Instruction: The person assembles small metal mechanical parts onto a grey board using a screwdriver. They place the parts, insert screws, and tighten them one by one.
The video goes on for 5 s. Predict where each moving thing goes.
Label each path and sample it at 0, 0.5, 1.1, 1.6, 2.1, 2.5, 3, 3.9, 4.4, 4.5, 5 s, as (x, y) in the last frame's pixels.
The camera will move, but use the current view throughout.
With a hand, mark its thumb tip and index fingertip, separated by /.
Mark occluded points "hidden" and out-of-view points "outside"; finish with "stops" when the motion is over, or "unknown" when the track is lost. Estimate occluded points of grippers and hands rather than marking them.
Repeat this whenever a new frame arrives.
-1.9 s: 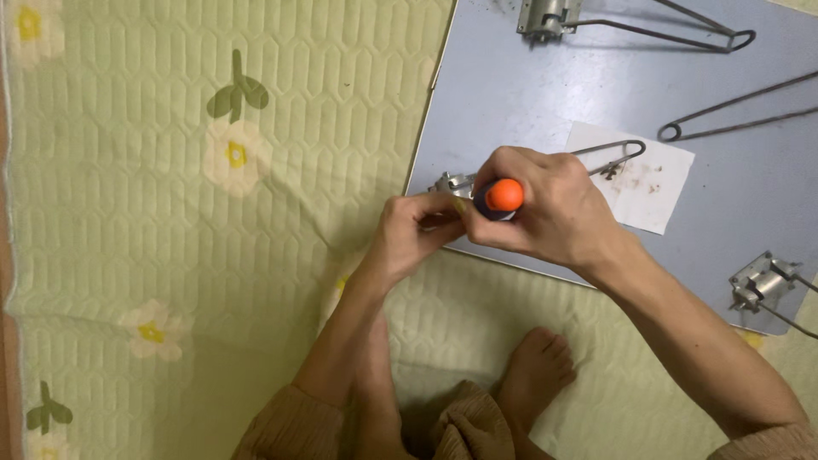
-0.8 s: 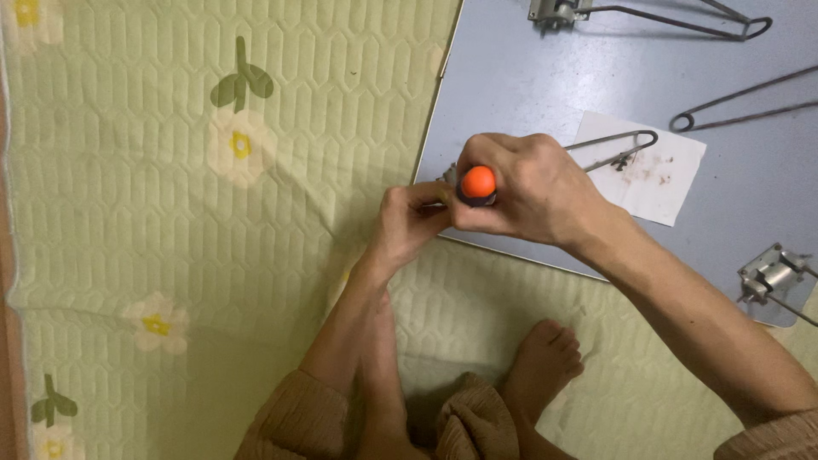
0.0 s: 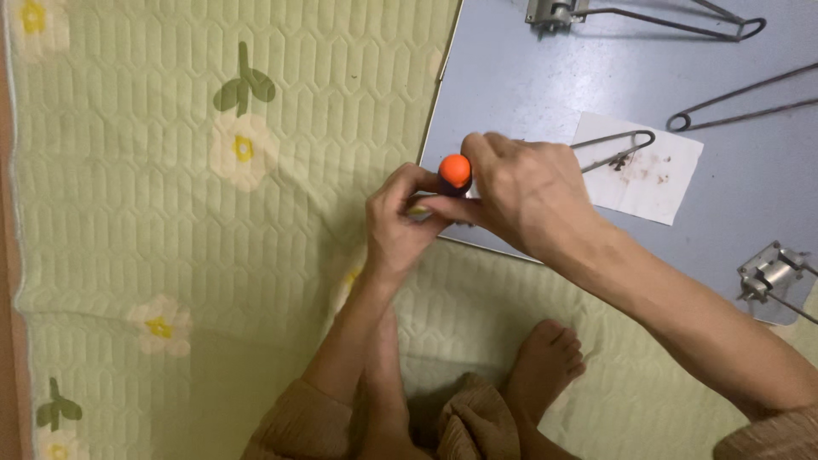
orange and blue screwdriver: (455, 176) (486, 223) (484, 212) (495, 192) (485, 202) (478, 210) (491, 224) (522, 255) outside outside (765, 50)
metal folding leg with hinge: (622, 14) (622, 14) (622, 14) (622, 14) (622, 14) (622, 14) (622, 14) (622, 14) outside outside outside
left hand: (461, 202)/(447, 181) (490, 222)/(483, 199) (500, 215)/(497, 210) (495, 213)/(487, 196) (487, 223)/(480, 199) (480, 233)/(489, 208) (470, 243)/(482, 220) (464, 243)/(499, 224) (587, 16)/outside (585, 10)/outside (586, 18)/outside
right hand: (433, 210)/(473, 166) (474, 219)/(513, 195) (495, 213)/(520, 196) (485, 218)/(537, 196) (471, 214)/(529, 212) (479, 229)/(500, 193) (477, 237)/(483, 205) (493, 283)/(505, 248) (679, 6)/outside (662, 6)/outside (655, 28)/outside

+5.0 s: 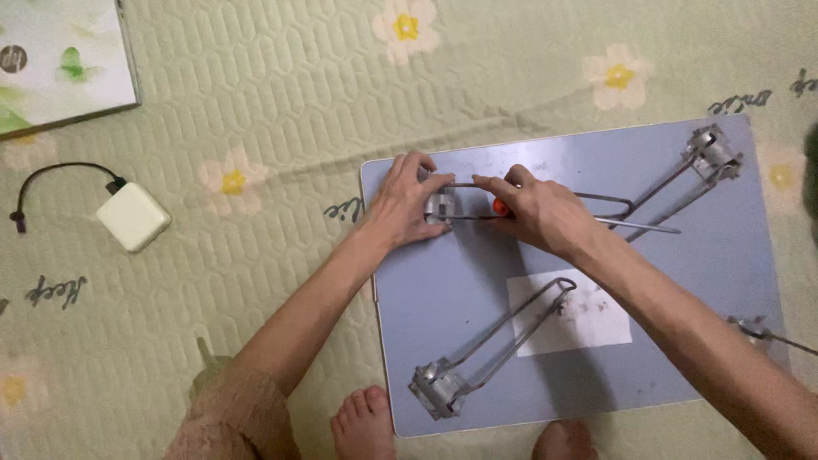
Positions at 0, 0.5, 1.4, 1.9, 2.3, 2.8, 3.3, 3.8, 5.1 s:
orange and blue screwdriver: (578, 217) (561, 241) (544, 250) (544, 256) (543, 254) (544, 254) (547, 252) (548, 251) (749, 316)
metal folding leg with hinge: (498, 202) (484, 212) (471, 218) (472, 223) (471, 223) (471, 223) (473, 222) (475, 224) (496, 214)
left hand: (444, 228)/(453, 179) (414, 234)/(421, 150) (420, 232)/(415, 176) (419, 236)/(410, 178) (418, 237)/(411, 178) (417, 238)/(411, 181) (419, 238)/(414, 183) (418, 239)/(413, 182) (499, 272)/(488, 251)
right hand: (494, 222)/(479, 176) (488, 236)/(486, 189) (481, 245)/(480, 198) (478, 249)/(480, 205) (479, 249)/(478, 205) (478, 249)/(477, 204) (478, 247)/(478, 203) (480, 246)/(477, 202) (757, 263)/(737, 274)

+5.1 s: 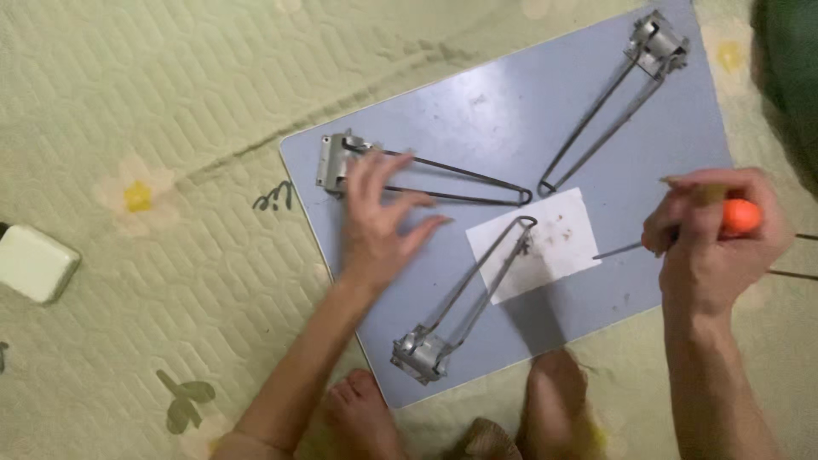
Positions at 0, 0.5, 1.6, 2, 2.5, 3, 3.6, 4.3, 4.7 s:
orange and blue screwdriver: (690, 233) (727, 277) (657, 280) (666, 264) (751, 277) (746, 262) (733, 251) (574, 127) (326, 111)
small dark screw: hidden hidden hidden (525, 238) (549, 262) (547, 258) (544, 255) (386, 189) hidden
left hand: (445, 224)/(428, 205) (517, 258)/(515, 240) (520, 251)/(506, 232) (525, 248)/(523, 239) (542, 261)/(545, 248) (541, 265)/(543, 252) (532, 262)/(536, 251) (399, 221)/(375, 183) (312, 164)/(296, 131)
right hand: (696, 175)/(678, 188) (791, 228)/(743, 248) (579, 251)/(614, 205) (615, 246)/(656, 207) outside outside outside (673, 85)/(634, 82) (330, 95)/(324, 61)

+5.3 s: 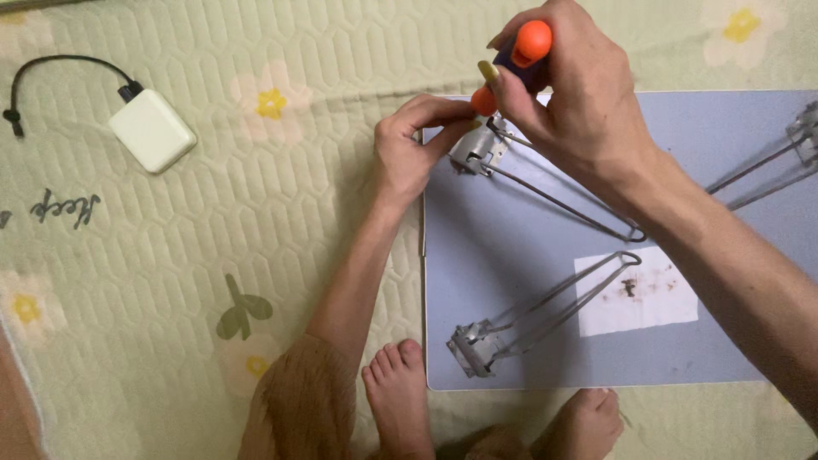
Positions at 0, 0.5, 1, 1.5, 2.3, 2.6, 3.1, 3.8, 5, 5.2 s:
orange and blue screwdriver: (498, 84) (496, 96) (481, 119) (497, 95) (492, 112) (479, 118) (476, 97) (472, 66) outside outside
left hand: (468, 125)/(471, 105) (470, 130)/(473, 112) (471, 133)/(469, 121) (487, 127)/(484, 103) (501, 132)/(496, 96) (499, 122)/(489, 95) (493, 122)/(474, 109) (485, 105)/(477, 78) (612, 275)/(623, 266) (613, 274)/(621, 264)
right hand: (508, 72)/(519, 48) (497, 82)/(515, 56) (493, 131)/(477, 94) (488, 110)/(516, 89) (498, 128)/(516, 96) (480, 85)/(547, 67) (475, 100)/(535, 103) (454, 74)/(503, 57) outside outside

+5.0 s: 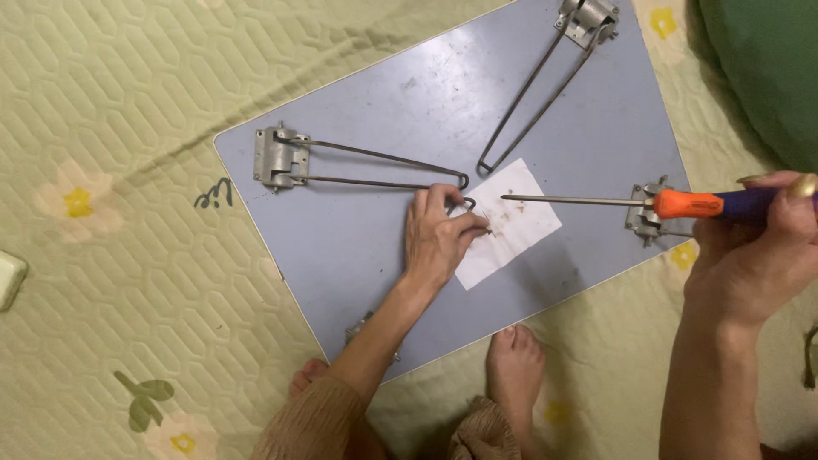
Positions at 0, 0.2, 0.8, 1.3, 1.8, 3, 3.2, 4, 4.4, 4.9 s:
orange and blue screwdriver: (684, 204) (679, 208) (692, 211) (663, 215) (648, 206) (228, 39) (232, 46) (233, 43) (208, 72) (221, 63)
small dark screw: (488, 229) (487, 229) (485, 209) (459, 239) (448, 244) hidden hidden hidden hidden hidden
left hand: (482, 234)/(485, 223) (483, 234)/(483, 223) (479, 220)/(474, 208) (456, 249)/(448, 213) (445, 254)/(441, 223) (255, 65)/(240, 38) (254, 69)/(239, 39) (255, 71)/(244, 49) (262, 87)/(258, 53) (265, 81)/(236, 39)
right hand: (795, 204)/(749, 215) (783, 202)/(739, 220) (803, 216)/(747, 223) (774, 206)/(722, 219) (751, 199)/(699, 213) (193, 23)/(203, 14) (194, 26)/(205, 17) (189, 45)/(194, 28) (171, 88)/(124, 50) (186, 75)/(182, 46)

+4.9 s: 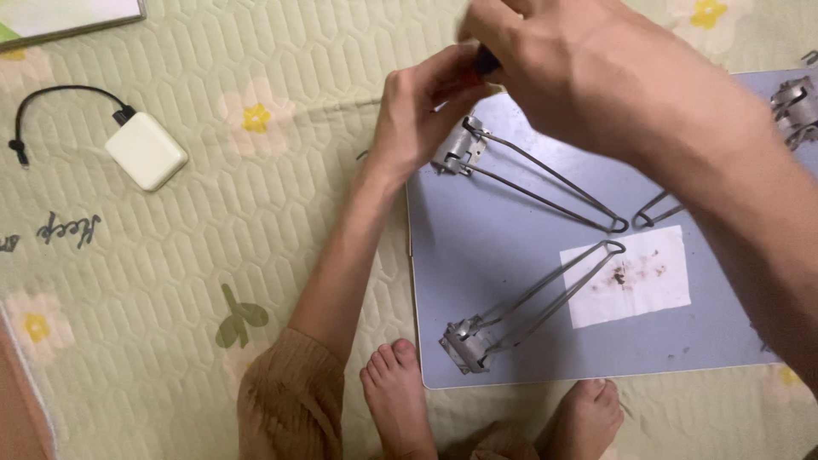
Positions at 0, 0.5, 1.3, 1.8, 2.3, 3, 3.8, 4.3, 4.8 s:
orange and blue screwdriver: (484, 63) hidden hidden (472, 71) (457, 83) (479, 59) outside outside outside
small dark screw: hidden hidden hidden hidden hidden hidden (612, 270) (604, 274) (617, 232)
left hand: (487, 89)/(486, 46) (467, 94)/(475, 64) (471, 75)/(442, 65) (477, 83)/(466, 53) (473, 91)/(454, 82) (476, 85)/(472, 36) (605, 276)/(606, 259) (598, 280)/(600, 265) (611, 239)/(608, 233)
right hand: (482, 64)/(494, 39) (457, 59)/(493, 37) (431, 56)/(484, 32) (464, 27)/(526, 29) (484, 68)/(475, 50) (470, 64)/(508, 45) outside outside outside

